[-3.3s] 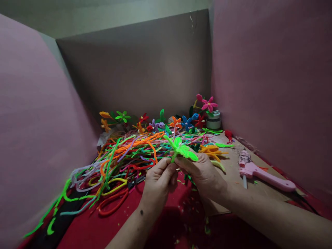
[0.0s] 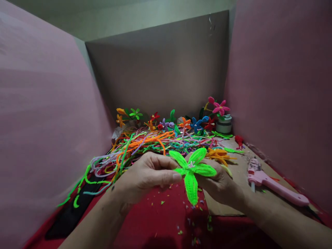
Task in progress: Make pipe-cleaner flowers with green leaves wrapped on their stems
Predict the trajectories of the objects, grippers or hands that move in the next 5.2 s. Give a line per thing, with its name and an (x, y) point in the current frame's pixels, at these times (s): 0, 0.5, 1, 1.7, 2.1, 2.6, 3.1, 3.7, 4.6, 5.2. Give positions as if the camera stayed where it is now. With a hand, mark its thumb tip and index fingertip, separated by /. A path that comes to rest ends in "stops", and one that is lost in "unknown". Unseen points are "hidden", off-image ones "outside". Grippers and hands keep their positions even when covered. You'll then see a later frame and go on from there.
neon green pipe-cleaner flower: (190, 167) (192, 159) (190, 158) (184, 179) (182, 184) (183, 171) (192, 147) (195, 145) (188, 145) (188, 147)
left hand: (182, 178)/(178, 185) (166, 162)/(173, 175) (195, 173)/(194, 176) (172, 149)/(172, 141) (190, 158)/(180, 169) (184, 147)/(183, 153) (175, 158)/(173, 157) (184, 162)/(186, 163) (186, 156)/(185, 167) (185, 161)/(187, 168)
right hand: (190, 174)/(198, 184) (193, 165)/(202, 177) (192, 164)/(194, 173) (186, 184)/(188, 193) (184, 188)/(190, 201) (185, 177)/(184, 185) (190, 156)/(189, 162) (191, 150)/(186, 150) (187, 155)/(187, 158) (188, 155)/(187, 161)

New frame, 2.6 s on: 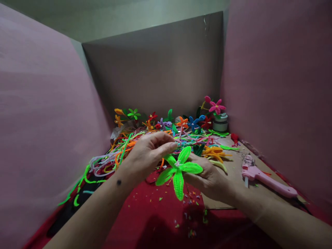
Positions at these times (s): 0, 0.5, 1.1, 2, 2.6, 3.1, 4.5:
neon green pipe-cleaner flower: (177, 167) (187, 145) (191, 143) (183, 143) (183, 145) (182, 148) (184, 149)
left hand: (178, 145)/(178, 150) (171, 155)/(168, 154) (180, 159)/(183, 161) (182, 154)/(181, 164) (180, 158)/(182, 165) (180, 162)/(181, 166) (181, 159)/(182, 168)
right hand: (180, 173)/(179, 180) (185, 153)/(184, 158) (186, 148)/(182, 148) (182, 152)/(183, 156) (183, 152)/(183, 158) (180, 156)/(176, 154) (183, 157)/(181, 162)

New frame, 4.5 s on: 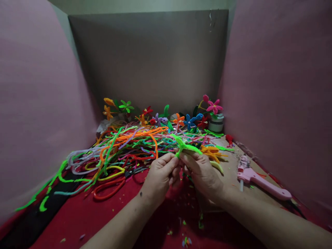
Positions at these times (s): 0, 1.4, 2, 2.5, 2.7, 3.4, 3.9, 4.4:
neon green pipe-cleaner flower: (183, 145) (182, 145) (183, 146) (182, 145) (183, 144) (184, 148) (181, 152) (183, 151)
left hand: (179, 156)/(179, 167) (179, 159)/(181, 165) (180, 161)/(178, 171) (179, 157)/(181, 167) (179, 157)/(180, 168) (178, 154)/(179, 167) (187, 164)/(178, 169) (184, 160)/(181, 160)
right hand: (181, 155)/(178, 160) (183, 155)/(180, 157) (180, 155)/(177, 157) (180, 155)/(179, 160) (180, 156)/(179, 158) (184, 153)/(180, 156) (185, 159)/(182, 165) (184, 159)/(184, 168)

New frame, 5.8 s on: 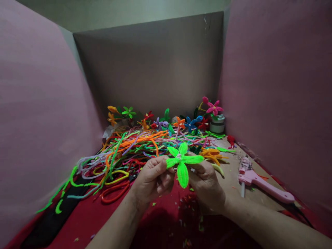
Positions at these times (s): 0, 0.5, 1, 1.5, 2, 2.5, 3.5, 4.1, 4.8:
neon green pipe-cleaner flower: (180, 158) (181, 156) (182, 154) (187, 149) (187, 150) (180, 147) (184, 152) (178, 157) (179, 159)
left hand: (165, 161)/(172, 172) (185, 174)/(190, 177) (189, 176)/(187, 181) (187, 166)/(182, 159) (181, 168)/(185, 167) (180, 160)/(178, 167) (183, 165)/(184, 170) (165, 163)/(174, 176) (162, 160)/(171, 174)
right hand: (179, 169)/(175, 168) (182, 167)/(181, 172) (182, 164)/(179, 166) (184, 154)/(178, 155) (181, 157)/(175, 157) (180, 160)/(174, 158) (181, 160)/(179, 160) (182, 164)/(179, 171) (181, 166)/(179, 173)

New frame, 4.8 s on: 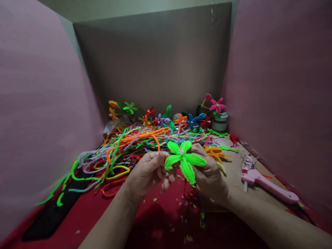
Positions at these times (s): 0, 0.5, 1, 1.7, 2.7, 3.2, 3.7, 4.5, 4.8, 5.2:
neon green pipe-cleaner flower: (182, 155) (178, 160) (181, 154) (183, 151) (186, 146) (186, 152) (185, 147) stops
left hand: (165, 156)/(173, 170) (170, 160)/(168, 173) (162, 150)/(172, 168) (189, 172)/(190, 180) (186, 159)/(189, 169) (180, 167)/(185, 177) (181, 165)/(182, 171) (182, 163)/(183, 165) (186, 163)/(184, 165) (181, 161)/(182, 165)
right hand: (183, 162)/(182, 169) (183, 165)/(181, 175) (185, 161)/(180, 168) (187, 159)/(183, 165) (185, 154)/(181, 161) (183, 161)/(184, 166) (186, 155)/(181, 153) (186, 155)/(185, 167) (189, 151)/(179, 155) (184, 155)/(176, 153)

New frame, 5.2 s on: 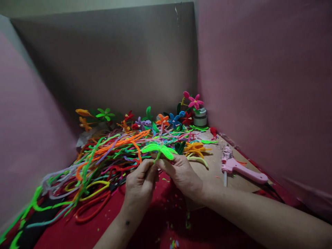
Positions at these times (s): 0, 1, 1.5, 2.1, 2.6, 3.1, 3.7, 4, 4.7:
right hand: (158, 161)/(151, 160) (162, 157)/(158, 157) (162, 161)/(162, 163) (159, 162)/(162, 170) (161, 160)/(157, 159) (158, 161)/(155, 165) (159, 161)/(157, 163) (160, 161)/(157, 161) (158, 164)/(155, 166)

